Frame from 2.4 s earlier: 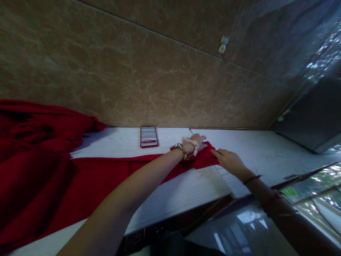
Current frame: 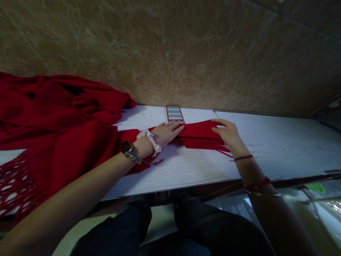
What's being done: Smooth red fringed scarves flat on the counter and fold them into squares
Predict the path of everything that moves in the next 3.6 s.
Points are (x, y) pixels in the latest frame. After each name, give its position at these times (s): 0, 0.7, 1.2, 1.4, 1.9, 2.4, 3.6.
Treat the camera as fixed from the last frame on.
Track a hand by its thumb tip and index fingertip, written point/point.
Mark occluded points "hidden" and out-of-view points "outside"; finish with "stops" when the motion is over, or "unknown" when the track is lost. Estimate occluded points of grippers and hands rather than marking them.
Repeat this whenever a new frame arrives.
red fringed scarf: (133, 138) (141, 139) (142, 142) (141, 142) (134, 136) (138, 147) (137, 149)
left hand: (170, 137)/(184, 129) (192, 147)/(197, 130) (195, 150)/(195, 128) (195, 151)/(194, 130) (168, 154)/(172, 134) (103, 149)/(108, 133) (109, 134)/(112, 119)
right hand: (212, 129)/(209, 121) (213, 135)/(209, 127) (205, 131)/(201, 124) (205, 136)/(202, 128) (201, 132)/(196, 125) (181, 150)/(177, 140) (181, 147)/(173, 139)

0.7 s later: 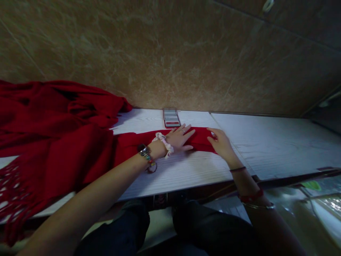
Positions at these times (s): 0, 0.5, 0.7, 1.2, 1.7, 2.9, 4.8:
red fringed scarf: (137, 142) (139, 145) (138, 145) (131, 139) (136, 150) (136, 152) (127, 159)
left hand: (189, 149)/(193, 132) (192, 152)/(191, 131) (191, 153)/(190, 132) (165, 157)/(169, 136) (99, 154)/(104, 138) (105, 138)/(108, 123) (82, 172)/(105, 164)
right hand: (209, 137)/(205, 128) (201, 133)/(197, 126) (201, 138)/(198, 130) (196, 134)/(192, 127) (177, 153)/(174, 143) (177, 149)/(170, 141) (187, 153)/(175, 152)

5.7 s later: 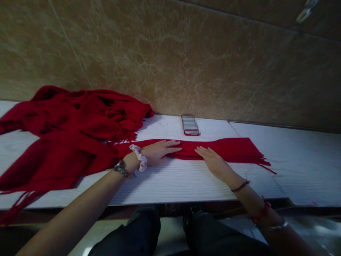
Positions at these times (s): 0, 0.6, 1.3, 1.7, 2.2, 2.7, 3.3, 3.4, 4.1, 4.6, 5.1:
red fringed scarf: (144, 146) (165, 150) (176, 150) (180, 151) (181, 154) (169, 155) (182, 153) (182, 153) (186, 152) (187, 152) (192, 152)
left hand: (165, 156)/(182, 149) (153, 156)/(163, 149) (162, 154)/(177, 148) (164, 161)/(179, 156) (171, 151)/(179, 148) (178, 134)/(177, 129) (180, 153)/(180, 140) (181, 156)/(182, 142) (182, 160)/(181, 143) (185, 159)/(186, 143) (183, 162)/(191, 153)
right hand: (208, 158)/(193, 151) (209, 159)/(195, 152) (211, 155)/(198, 148) (211, 158)/(197, 152) (206, 152)/(197, 145) (198, 126)/(193, 122) (190, 153)/(186, 143) (188, 155)/(184, 144) (210, 150)/(207, 142) (228, 142)/(226, 134) (225, 157)/(216, 151)

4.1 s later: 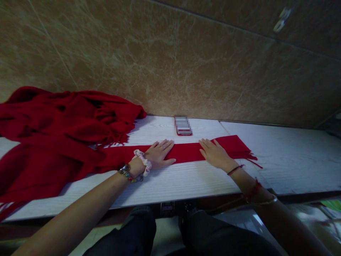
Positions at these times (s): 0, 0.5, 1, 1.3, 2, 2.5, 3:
left hand: (175, 160)/(174, 144) (178, 160)/(179, 144) (176, 162)/(183, 153) (169, 159)/(184, 155) (176, 160)/(182, 151) (172, 155)/(173, 144) (175, 155)/(175, 144)
right hand: (201, 150)/(199, 142) (218, 141)/(216, 133) (216, 155)/(208, 150) (220, 159)/(209, 154) (191, 160)/(189, 148) (182, 161)/(178, 149) (184, 157)/(181, 146)

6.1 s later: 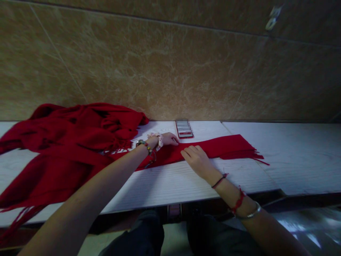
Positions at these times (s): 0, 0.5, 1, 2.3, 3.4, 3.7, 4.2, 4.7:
red fringed scarf: (170, 154) (180, 137) (174, 148) (164, 152) (149, 158) stops
left hand: (180, 143)/(177, 145) (194, 122)/(196, 120) (238, 146)/(233, 133) (214, 155)/(214, 143) (197, 158)/(196, 142) (195, 159)/(198, 145) (194, 156)/(194, 143) (194, 157)/(191, 142)
right hand: (185, 156)/(183, 157) (205, 131)/(202, 132) (254, 147)/(245, 141) (226, 146)/(224, 139) (219, 143)/(215, 137) (220, 150)/(211, 145) (204, 147)/(200, 140) (201, 152)/(199, 142)

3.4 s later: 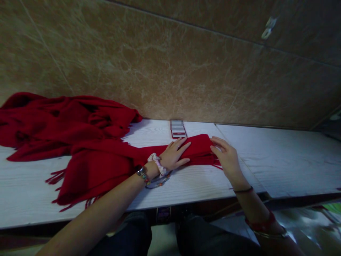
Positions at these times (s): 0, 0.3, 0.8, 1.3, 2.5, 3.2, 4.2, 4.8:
right hand: (212, 145)/(208, 139) (213, 153)/(205, 147) (197, 149)/(194, 141) (194, 154)/(192, 144) (205, 152)/(203, 143) (206, 149)/(204, 138) (212, 148)/(209, 140) (210, 148)/(207, 139)

